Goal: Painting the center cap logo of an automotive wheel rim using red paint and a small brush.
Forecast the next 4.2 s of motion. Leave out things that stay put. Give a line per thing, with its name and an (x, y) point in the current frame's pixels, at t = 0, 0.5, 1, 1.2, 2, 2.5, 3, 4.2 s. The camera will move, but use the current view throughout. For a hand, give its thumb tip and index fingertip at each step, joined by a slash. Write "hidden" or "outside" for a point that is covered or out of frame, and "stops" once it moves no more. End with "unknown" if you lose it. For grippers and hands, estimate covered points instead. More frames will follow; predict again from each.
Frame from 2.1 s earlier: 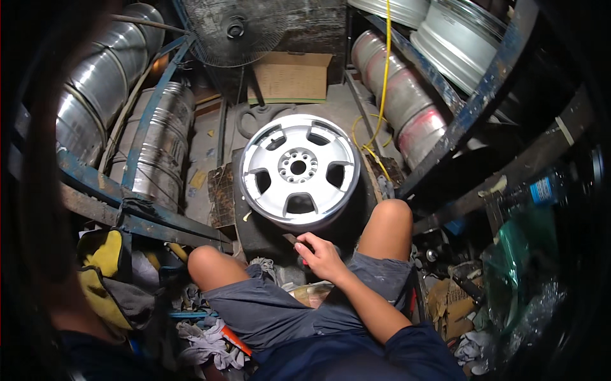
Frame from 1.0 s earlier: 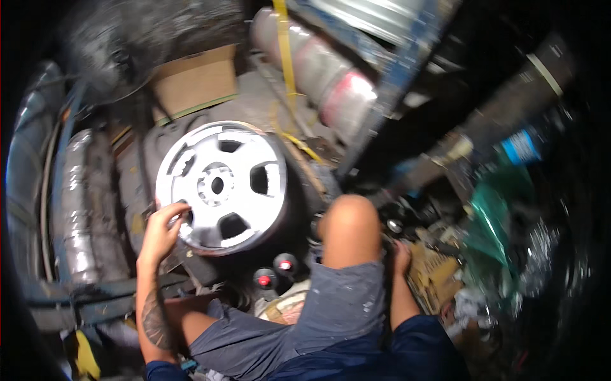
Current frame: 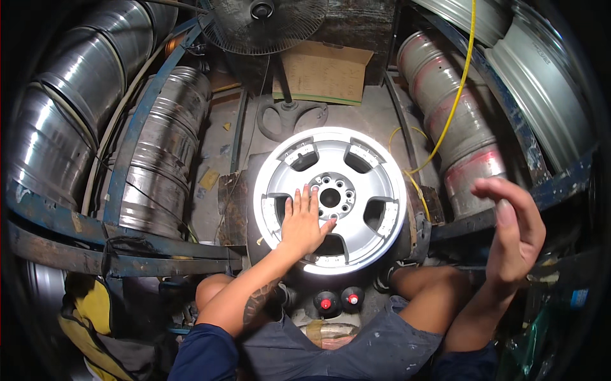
left hand: (333, 221)/(313, 191) (344, 204)/(315, 179) (361, 200)/(346, 169) (366, 219)/(358, 185) (333, 245)/(333, 212) (329, 206)/(321, 203) (291, 187)/(290, 189) (407, 302)/(408, 294)
right hand: (505, 210)/(492, 182) (307, 299)/(301, 292) (314, 269)/(308, 258) (308, 262)/(302, 252) (287, 235)/(286, 229) (325, 353)/(331, 338) (379, 379)/(382, 375) (378, 376)/(384, 376)

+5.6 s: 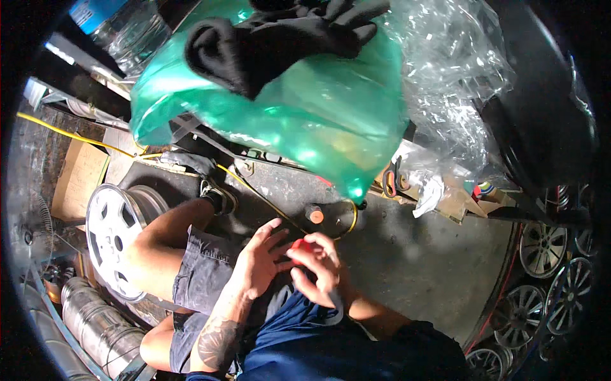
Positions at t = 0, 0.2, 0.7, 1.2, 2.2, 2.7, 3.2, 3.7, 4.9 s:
red plastic cap: (302, 248) (256, 276) (121, 272) (119, 284) (128, 288) (128, 291) (125, 292) (125, 289) (121, 292)
small bottle with orange cap: (315, 214) (315, 214) (320, 204) (332, 214) (332, 212) (389, 211) (393, 218) stops
left hand: (264, 230)/(279, 224) (270, 248)/(279, 264) (113, 259)/(119, 258) (110, 273)/(115, 259) (119, 274)/(122, 255) (118, 276)/(119, 259) (115, 278)/(116, 268) stops
right hand: (303, 267)/(299, 246) (324, 239)/(332, 215) (312, 217)/(320, 206) (336, 225)/(345, 211) (339, 223)/(348, 212) (382, 214)/(392, 207) (345, 236)/(347, 235) (299, 217)/(305, 215) (337, 219)/(340, 217)

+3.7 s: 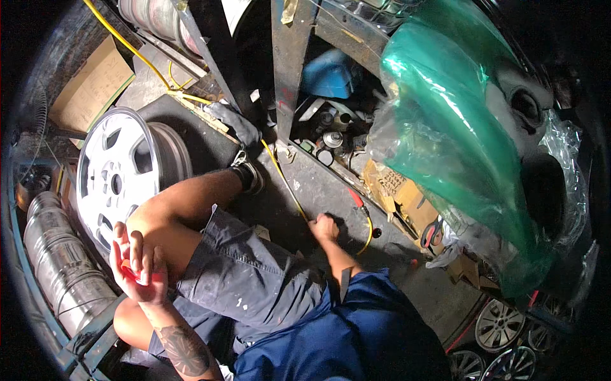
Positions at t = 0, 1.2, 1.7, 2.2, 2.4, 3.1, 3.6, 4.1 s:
right hand: (317, 220)/(322, 220) (350, 236)/(352, 235) (355, 236)/(355, 229) stops

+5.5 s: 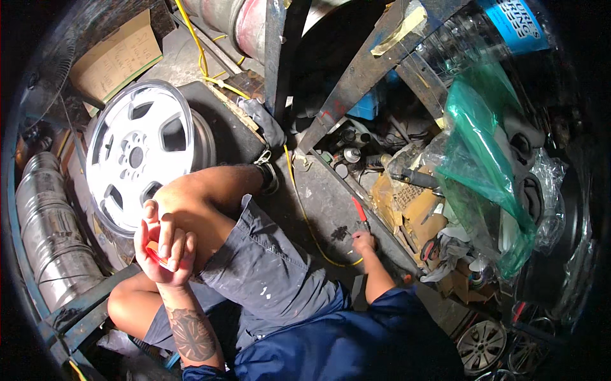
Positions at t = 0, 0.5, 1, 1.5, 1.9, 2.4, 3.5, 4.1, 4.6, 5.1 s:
small bottle with orange cap: (398, 272) (398, 272) (398, 272) (398, 272) (398, 272) (398, 272) (389, 269) (344, 230) (335, 213) (336, 216)
right hand: (358, 239)/(356, 235) (354, 241)/(351, 238) (356, 239)/(354, 236) (357, 241)/(356, 239) (359, 236)/(358, 232) (351, 241)/(350, 234) (378, 273)/(392, 282) (343, 239)/(358, 227) (327, 225)/(339, 218) (336, 227)/(351, 213)

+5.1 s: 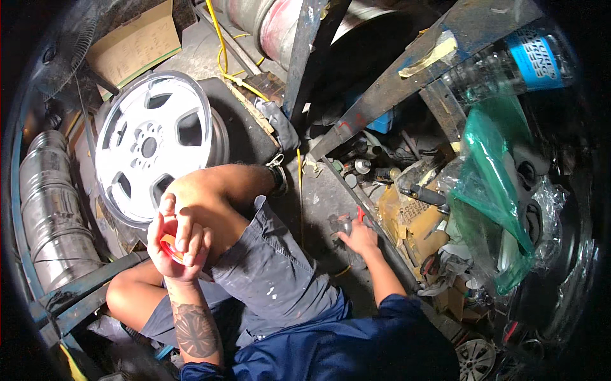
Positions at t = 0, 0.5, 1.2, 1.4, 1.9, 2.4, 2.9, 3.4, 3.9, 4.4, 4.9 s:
red plastic cap: (173, 248) (175, 248) (169, 247) (171, 246) (171, 245) (171, 247) (176, 244) (174, 247) (205, 245) (187, 262) (190, 260)
small bottle with orange cap: (342, 225) (372, 185) stops
thin paint brush: hidden hidden (341, 226) (338, 229) (338, 231) (333, 232) (342, 233) (339, 227) (336, 234) (330, 246) (358, 209)
left hand: (156, 212)/(167, 205) (158, 214)/(172, 202) (155, 211)/(164, 205) (155, 212)/(164, 204) (155, 213)/(166, 204) (152, 214)/(165, 205) (161, 208)/(172, 200) (158, 212)/(170, 204) (163, 209)/(202, 201) (151, 232)/(174, 226) (158, 230)/(177, 233)
right hand: (340, 236)/(355, 223) (366, 185)/(380, 184) (342, 238)/(341, 227) (338, 234)/(337, 227) (340, 240)/(339, 236) (333, 237)/(335, 236) (344, 235)/(343, 236) (334, 234)/(336, 235) (327, 252)/(330, 253) (326, 254)/(326, 254) (315, 260)/(311, 256)

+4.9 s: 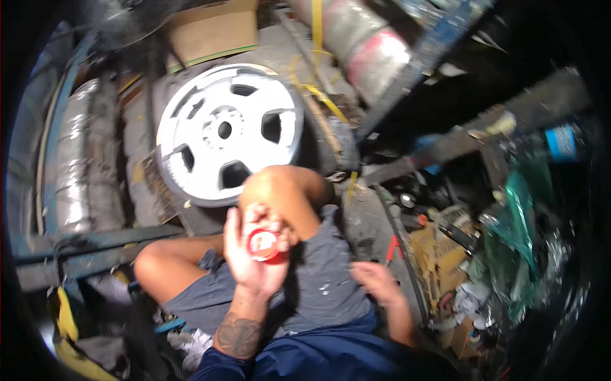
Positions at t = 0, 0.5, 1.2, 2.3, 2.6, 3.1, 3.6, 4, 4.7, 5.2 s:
red plastic cap: (264, 245) (309, 277) (359, 247) (369, 251) (361, 251) (359, 247) (339, 247) (312, 266) (295, 263) (276, 253)
small bottle with orange cap: (415, 221) (413, 220) (431, 227) (395, 256) (410, 240) (420, 217) (414, 223) (414, 223) (414, 223) hidden
thin paint brush: (394, 236) (410, 219) (431, 242) (396, 280) (404, 248) (415, 220) (398, 244) (364, 276) (382, 247) (318, 267)
left hand: (234, 210)/(260, 217) (303, 253)/(309, 261) (350, 229)/(366, 237) (356, 232)/(374, 238) (349, 234)/(366, 239) (346, 233)/(360, 230) (324, 232)/(341, 226) (295, 248)/(316, 242) (272, 249)/(296, 245) (255, 250)/(272, 235)
right hand: (354, 272)/(349, 268) (402, 217)/(420, 222) (416, 232)/(431, 219) (396, 278)/(409, 251) (399, 252)/(407, 240) (411, 217)/(424, 214) (401, 248)/(395, 247) (367, 273)/(359, 277) (394, 257)/(378, 244) (307, 266)/(310, 258)

